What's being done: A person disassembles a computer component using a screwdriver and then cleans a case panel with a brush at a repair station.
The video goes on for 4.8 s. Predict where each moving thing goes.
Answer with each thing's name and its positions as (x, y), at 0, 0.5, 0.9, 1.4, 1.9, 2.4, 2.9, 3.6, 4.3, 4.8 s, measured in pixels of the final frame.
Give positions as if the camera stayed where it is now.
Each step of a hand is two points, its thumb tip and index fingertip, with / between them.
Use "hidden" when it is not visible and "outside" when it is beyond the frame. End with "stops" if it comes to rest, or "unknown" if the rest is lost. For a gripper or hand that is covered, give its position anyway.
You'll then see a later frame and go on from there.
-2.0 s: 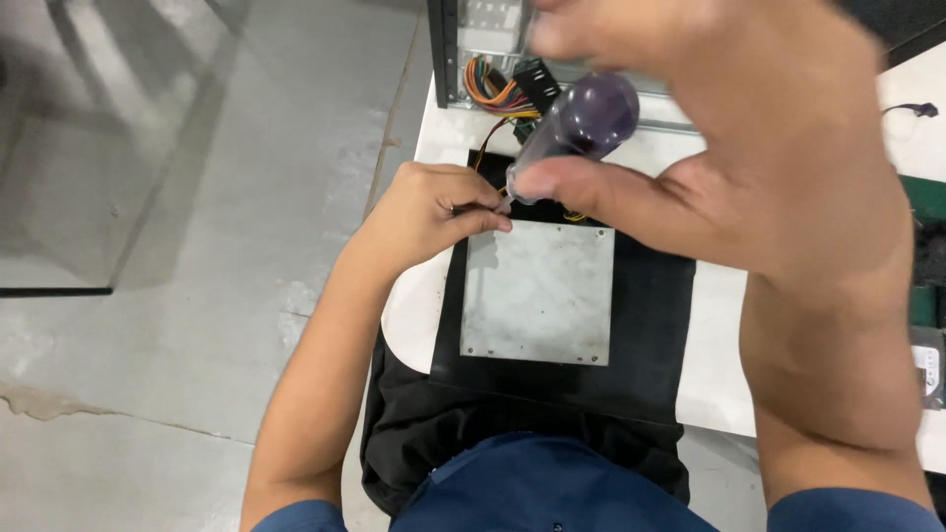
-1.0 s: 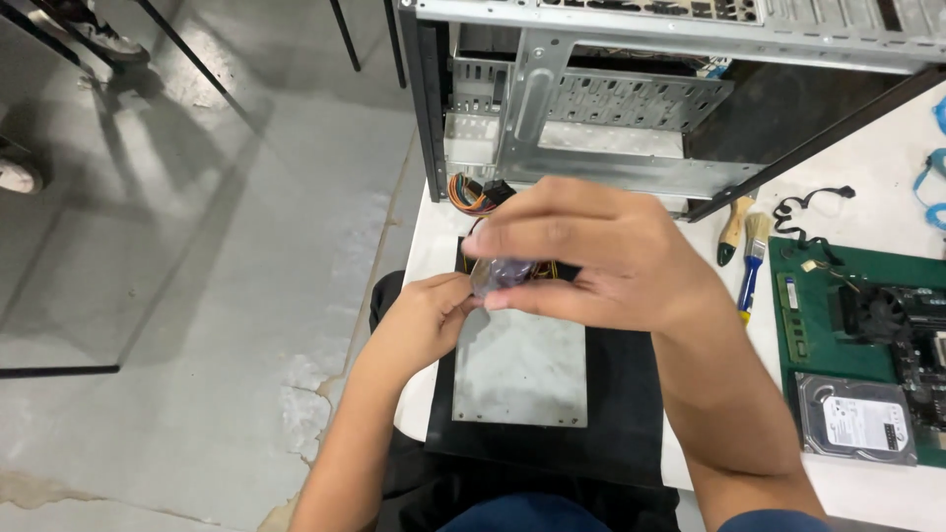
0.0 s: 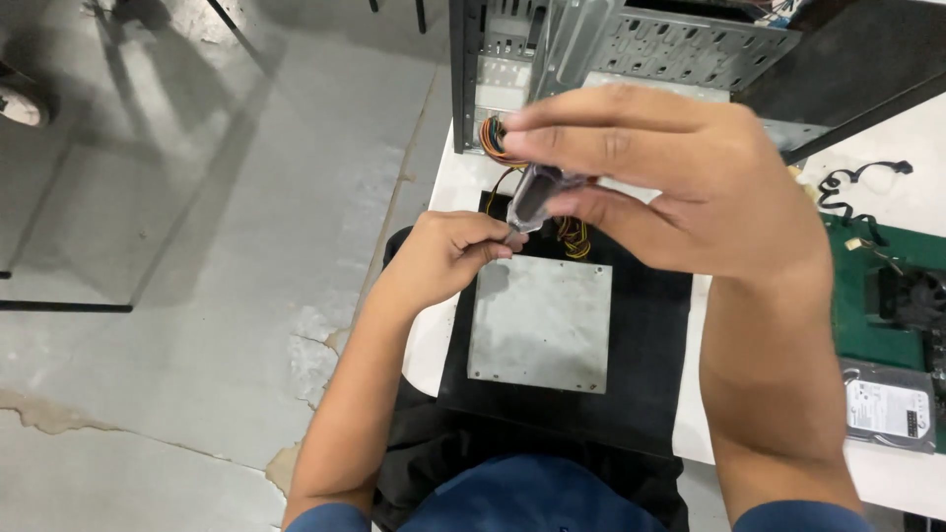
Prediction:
screwdriver with clear purple-black handle: (535, 197) (536, 210) (540, 199) (521, 194) (530, 187) (533, 203) (501, 199) (607, 245) (769, 423) (725, 399)
left hand: (506, 247)/(519, 240) (513, 248)/(524, 243) (518, 255)/(507, 248) (504, 244)/(514, 245) (497, 246)/(517, 244) (470, 255)/(506, 265) (467, 254)/(502, 260) (522, 268)/(542, 257) (648, 412)/(648, 400) (633, 405)/(626, 391)
right hand: (548, 198)/(522, 145) (549, 198)/(528, 166) (543, 219)/(509, 142) (532, 247)/(495, 131) (491, 210)/(542, 132) (482, 244)/(519, 163) (491, 200)/(499, 140) (615, 266)/(620, 174) (802, 439)/(775, 365) (750, 416)/(721, 340)

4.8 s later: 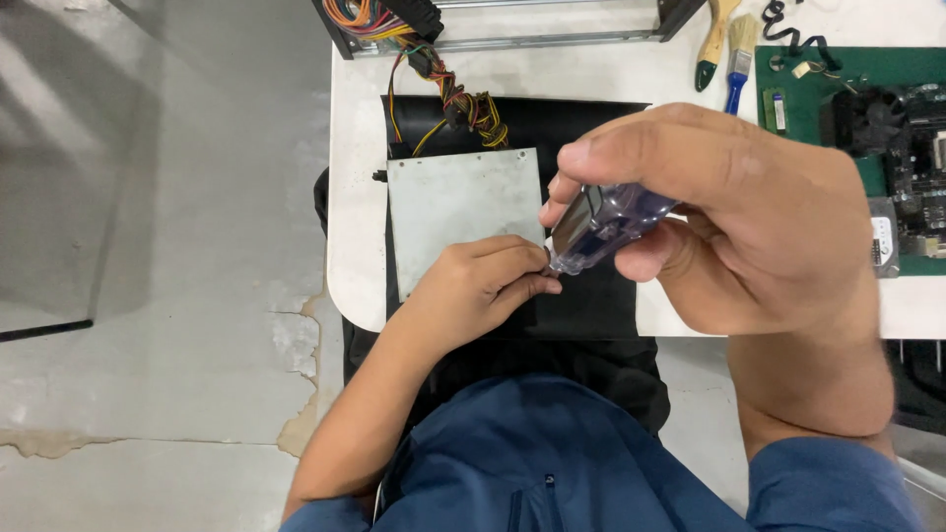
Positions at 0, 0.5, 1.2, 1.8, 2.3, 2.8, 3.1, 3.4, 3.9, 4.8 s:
screwdriver with clear purple-black handle: (599, 229) (591, 224) (601, 238) (651, 218) (745, 213) (762, 225) (680, 260) (640, 264) (638, 258) (639, 256)
left hand: (557, 285)/(548, 273) (557, 284)/(547, 271) (559, 292)/(552, 273) (542, 287)/(534, 277) (537, 291)/(531, 285) (532, 288)/(529, 288) (538, 293)/(537, 285) (535, 291)/(535, 278) (543, 293)/(544, 281) (545, 291)/(542, 285)
right hand: (629, 241)/(583, 156) (624, 241)/(573, 157) (642, 250)/(591, 172) (699, 237)/(655, 141) (827, 198)/(862, 120) (897, 157)/(769, 150) (786, 267)/(737, 205) (723, 275)/(664, 225) (700, 250)/(648, 213) (703, 260)/(659, 204)

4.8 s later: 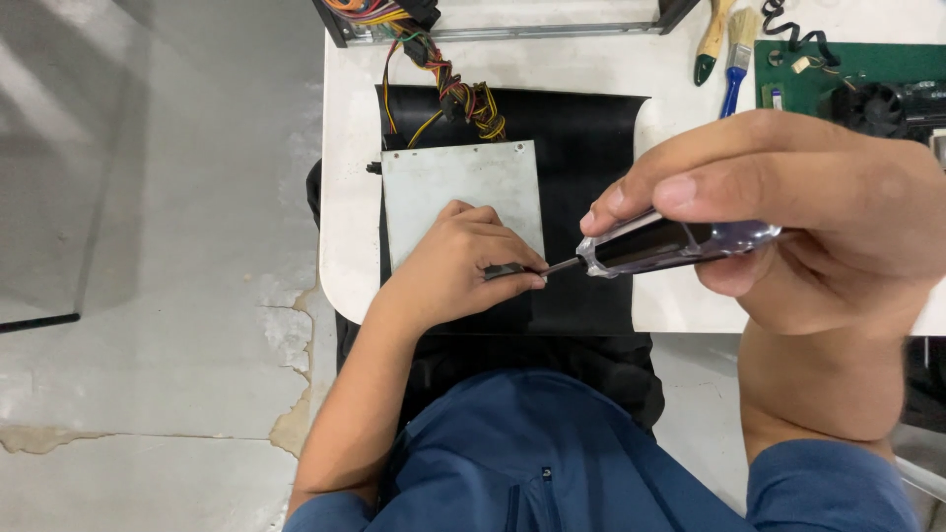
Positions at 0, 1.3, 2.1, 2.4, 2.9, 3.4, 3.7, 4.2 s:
screwdriver with clear purple-black handle: (647, 247) (695, 242) (676, 260) (641, 258) (674, 250) (718, 267) (701, 255) (684, 262)
left hand: (545, 285)/(542, 279) (548, 281)/(548, 276) (546, 302)/(563, 275) (547, 285)/(558, 279) (544, 288)/(557, 286) (557, 312)/(548, 293) (548, 315)/(567, 294) (564, 300)/(586, 284)
right hand: (714, 252)/(671, 193) (752, 273)/(754, 185) (647, 296)/(749, 177) (734, 396)/(665, 271) (744, 340)/(801, 175) (783, 286)/(843, 200) (789, 290)/(802, 169) (711, 336)/(778, 210)

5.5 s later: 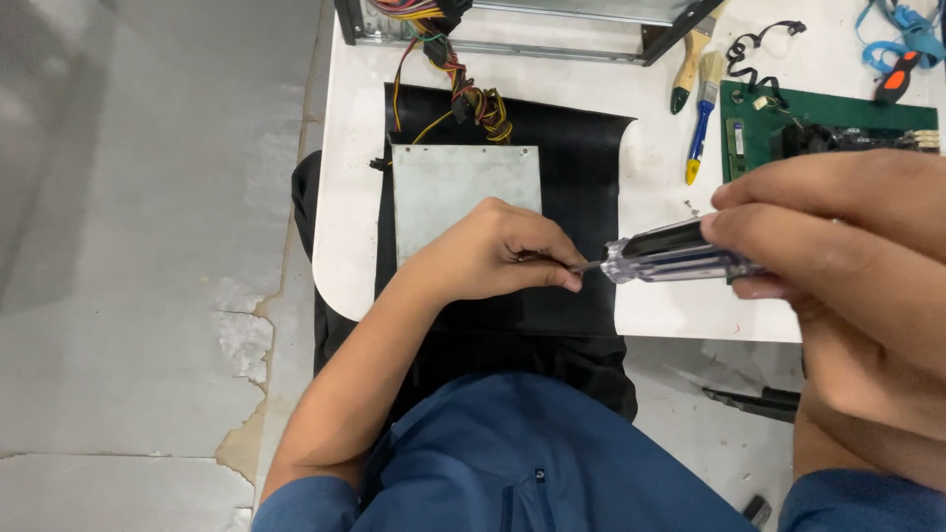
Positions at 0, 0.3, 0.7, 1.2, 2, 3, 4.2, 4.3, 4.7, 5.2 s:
screwdriver with clear purple-black handle: (665, 256) (645, 262) (581, 218) (754, 176) hidden (672, 95) stops
grey power supply unit with cables: (466, 195) (466, 195) (466, 195) (466, 195) (466, 195) (514, 238) outside outside (894, 7) (857, 50)
left hand: (577, 288)/(582, 270) (572, 288)/(577, 275) (579, 277)/(579, 268) (678, 272)/(651, 262) (364, 212)/(374, 222) (476, 240)/(458, 221) (553, 213)/(547, 195) (532, 211)/(524, 202) (546, 195)/(537, 188) (539, 170)/(545, 218)
right hand: (789, 262)/(707, 220) (758, 290)/(686, 255) (622, 282)/(651, 176) (729, 220)/(716, 174) (685, 70)/(699, 39) (608, 252)/(579, 203) outside outside outside unknown

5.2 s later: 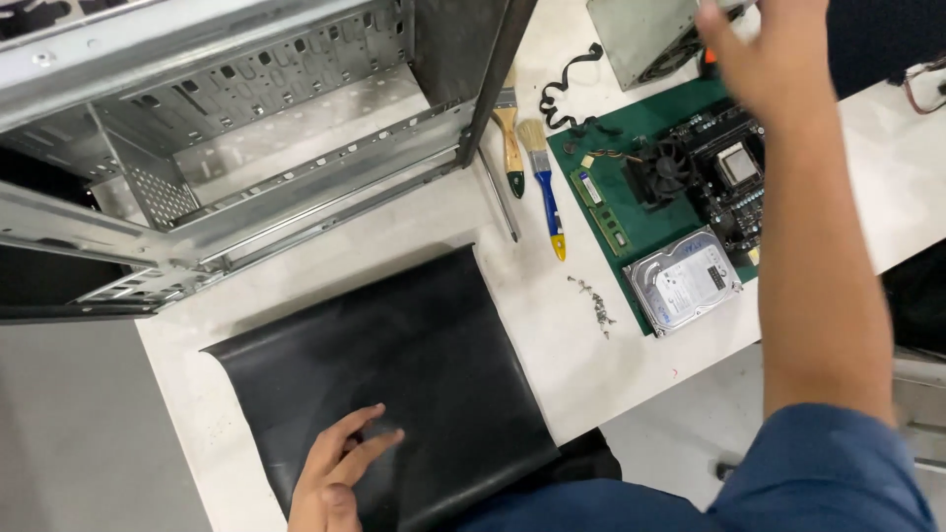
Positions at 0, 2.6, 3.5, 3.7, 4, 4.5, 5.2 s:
left hand: (338, 479)/(404, 441) (634, 289)/(594, 305) (714, 199)/(677, 134) (706, 197)/(667, 131) (711, 193)/(701, 177) (628, 260)/(634, 241) (384, 349)/(406, 307)

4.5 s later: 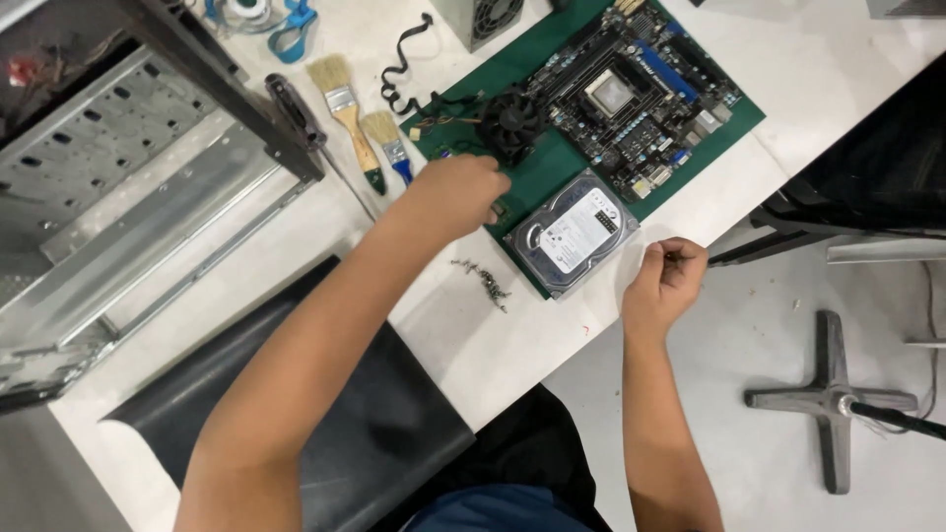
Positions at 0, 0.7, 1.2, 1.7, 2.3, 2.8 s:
left hand: (488, 223)/(490, 203) (184, 385)/(217, 338) outside outside outside outside
right hand: (663, 248)/(668, 250) (686, 244)/(680, 248) (317, 203)/(330, 159) (171, 84)/(172, 43) (58, 69)/(104, 5) (188, 117)/(185, 24)

